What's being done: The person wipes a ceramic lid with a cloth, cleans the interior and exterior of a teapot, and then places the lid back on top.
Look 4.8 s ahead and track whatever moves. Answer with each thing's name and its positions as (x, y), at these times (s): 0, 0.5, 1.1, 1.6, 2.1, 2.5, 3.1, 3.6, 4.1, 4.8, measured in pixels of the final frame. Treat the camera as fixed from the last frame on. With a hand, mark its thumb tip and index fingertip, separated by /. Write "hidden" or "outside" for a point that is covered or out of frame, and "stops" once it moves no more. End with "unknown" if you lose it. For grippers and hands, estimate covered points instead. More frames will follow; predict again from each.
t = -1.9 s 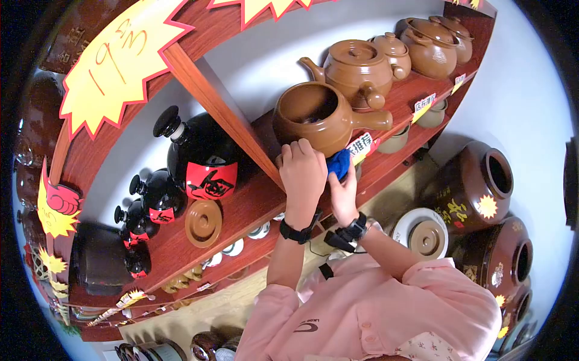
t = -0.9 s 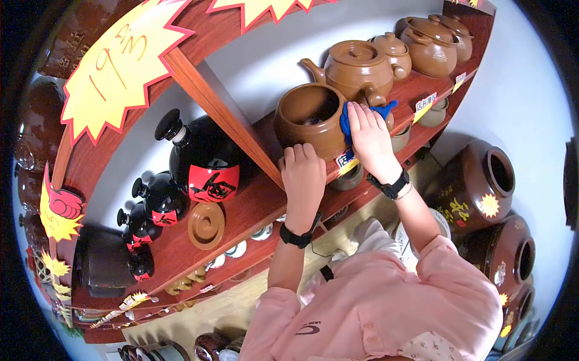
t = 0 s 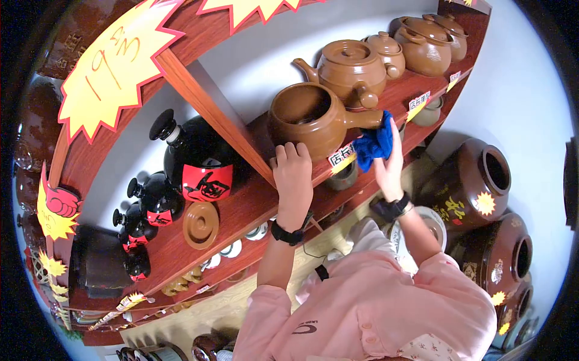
blue cloth: (374, 144) (327, 175) (383, 141) (377, 135) (377, 135) (370, 152) (366, 153) (360, 152) (355, 173) (362, 156)
left hand: (300, 159)/(300, 156) (300, 158)/(300, 157) (306, 161)/(300, 155) (322, 158)/(318, 151) (328, 153)/(317, 151) (310, 141)/(299, 141) (311, 158)/(284, 150) (313, 144)/(274, 146) (301, 136)/(266, 138) (338, 167)/(314, 147)
right hand: (377, 151)/(390, 120) (331, 183)/(340, 150) (388, 141)/(394, 111) (385, 136)/(380, 106) (381, 137)/(380, 109) (376, 154)/(374, 123) (369, 153)/(373, 124) (360, 147)/(366, 125) (351, 166)/(361, 145) (371, 158)/(365, 128)

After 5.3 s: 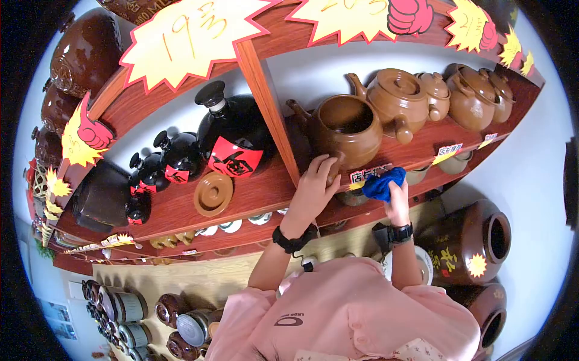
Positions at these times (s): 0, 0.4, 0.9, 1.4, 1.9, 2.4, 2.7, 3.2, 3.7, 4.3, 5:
blue cloth: (383, 184) (371, 177) (358, 168) (358, 172) (389, 198) (372, 198) (378, 203) (384, 211) (401, 217) (425, 220) (434, 219)
brown ceramic teapot with side handle: (345, 131) (345, 131) (342, 123) stops
round brown ceramic lid: (213, 194) (213, 194) (213, 194) (213, 194) (213, 194) (215, 193) (217, 194) (248, 236) (331, 230) (378, 135) (339, 98)
left hand: (338, 177)/(334, 157) (331, 177)/(335, 155) (328, 158)/(325, 144) (331, 163)/(329, 141) (203, 209)/(192, 210) (219, 191)/(207, 189) (221, 193)/(210, 188) (252, 238)/(243, 230) (336, 235)/(327, 222) (383, 136)/(370, 128) (346, 96)/(334, 93)
right hand: (389, 181)/(388, 168) (377, 170)/(382, 150) (363, 166)/(373, 142) (363, 169)/(368, 145) (396, 195)/(394, 177) (381, 192)/(374, 177) (385, 197)/(380, 183) (392, 206)/(390, 193) (407, 213)/(407, 202) (431, 217)/(429, 205) (439, 216)/(439, 204)

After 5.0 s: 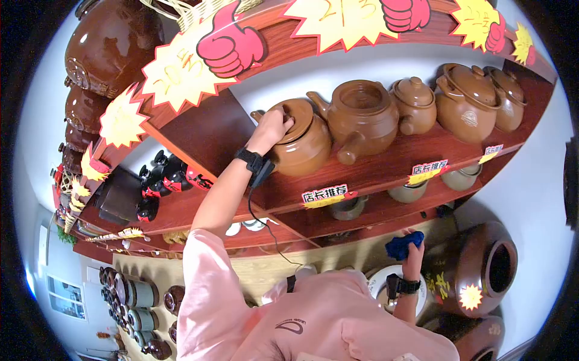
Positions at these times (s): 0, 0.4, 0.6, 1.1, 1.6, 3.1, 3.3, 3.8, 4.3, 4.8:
blue cloth: (403, 245) (407, 245) (405, 243) (402, 242) (412, 256) (382, 247) (380, 248) (355, 251) (326, 231) (339, 230)
round brown ceramic lid: (360, 97) (360, 97) (360, 97) (364, 96) (367, 99) (354, 231) (361, 227) (334, 228) (326, 238) (327, 237)
left hand: (293, 119)/(283, 117) (296, 123)/(284, 119) (298, 122)/(285, 120) (361, 102)/(349, 94) (368, 101)/(355, 97) (338, 229)/(332, 213) (313, 214)/(323, 197) (314, 224)/(321, 209) (316, 228)/(321, 209) (311, 228)/(317, 212)
right hand: (408, 243)/(412, 230) (413, 244)/(415, 231) (412, 242)/(414, 229) (410, 242)/(410, 228) (419, 255)/(422, 243) (380, 243)/(380, 240) (380, 242)/(384, 238) (350, 249)/(367, 234) (324, 243)/(326, 208) (345, 238)/(362, 213)

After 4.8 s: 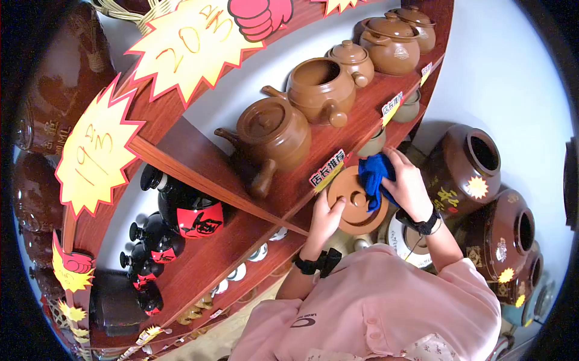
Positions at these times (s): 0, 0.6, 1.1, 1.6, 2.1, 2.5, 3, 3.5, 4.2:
blue cloth: (375, 177) (369, 189) (351, 221) (374, 199) (359, 216) (374, 202) (364, 214) (348, 217) (352, 222)
round brown ceramic lid: (356, 200) (351, 214) (349, 232) (347, 217) (345, 215) (345, 210) (338, 217) (332, 220) (332, 222)
left hand: (343, 198)/(338, 183) (339, 213)/(333, 191) (345, 227)/(342, 206) (337, 221)/(330, 200) (341, 221)/(342, 208) (334, 219)/(330, 203) (337, 225)/(334, 211) (330, 226)/(330, 207) (328, 231)/(328, 213)
right hand: (383, 181)/(385, 150) (367, 205)/(361, 165) (360, 221)/(340, 213) (365, 209)/(371, 183) (365, 220)/(352, 206) (364, 206)/(370, 185) (365, 215)/(357, 199) (354, 219)/(340, 204) (357, 220)/(344, 209)

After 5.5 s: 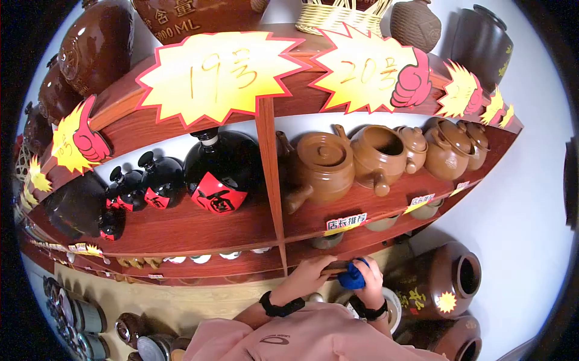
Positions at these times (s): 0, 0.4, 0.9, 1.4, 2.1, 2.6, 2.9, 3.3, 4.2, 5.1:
blue cloth: (352, 275) (374, 270) (347, 278) (373, 267) (353, 279) (373, 269) (365, 273) (360, 269) (371, 247) (342, 256)
round brown ceramic lid: (337, 267) (344, 264) (335, 269) (345, 261) (339, 271) (346, 261) (343, 265) (341, 263) (335, 248) (331, 250)
left hand: (330, 273)/(337, 259) (334, 266)/(336, 250) (333, 275)/(342, 262) (333, 268)/(337, 250) (336, 277)/(347, 262) (338, 267)/(338, 251) (339, 269)/(343, 253) (336, 265)/(342, 251) (325, 244)/(323, 234) (327, 245)/(330, 237)
right hand: (350, 274)/(354, 261) (364, 266)/(382, 256) (352, 279)/(347, 264) (359, 264)/(378, 252) (356, 283)/(354, 268) (364, 270)/(379, 255) (366, 275)/(367, 259) (360, 271)/(363, 253) (361, 252)/(374, 237) (338, 283)/(339, 250)

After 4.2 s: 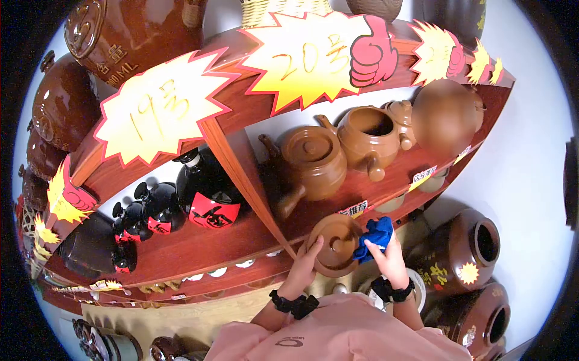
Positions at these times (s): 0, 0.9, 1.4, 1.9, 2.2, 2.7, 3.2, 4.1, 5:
blue cloth: (375, 237) (344, 252) (340, 260) (354, 250) (347, 255) (334, 254) (353, 242) (341, 236) (351, 256)
round brown ceramic lid: (337, 245) (334, 247) (337, 243) (343, 248) (340, 244) (334, 239) (329, 246) (327, 249) (333, 256)
left hand: (325, 242)/(323, 231) (327, 243)/(330, 233) (334, 250)/(329, 240) (347, 259)/(335, 241) (343, 253)/(332, 236) (319, 241)/(322, 236) (313, 243)/(315, 237) (324, 249)/(321, 237) (336, 266)/(330, 248)
right hand: (364, 245)/(376, 226) (345, 280)/(338, 248) (342, 275)/(337, 247) (342, 253)/(345, 240) (337, 259)/(343, 240) (335, 278)/(321, 259) (354, 261)/(341, 249) (339, 258)/(333, 235) (346, 255)/(345, 233)

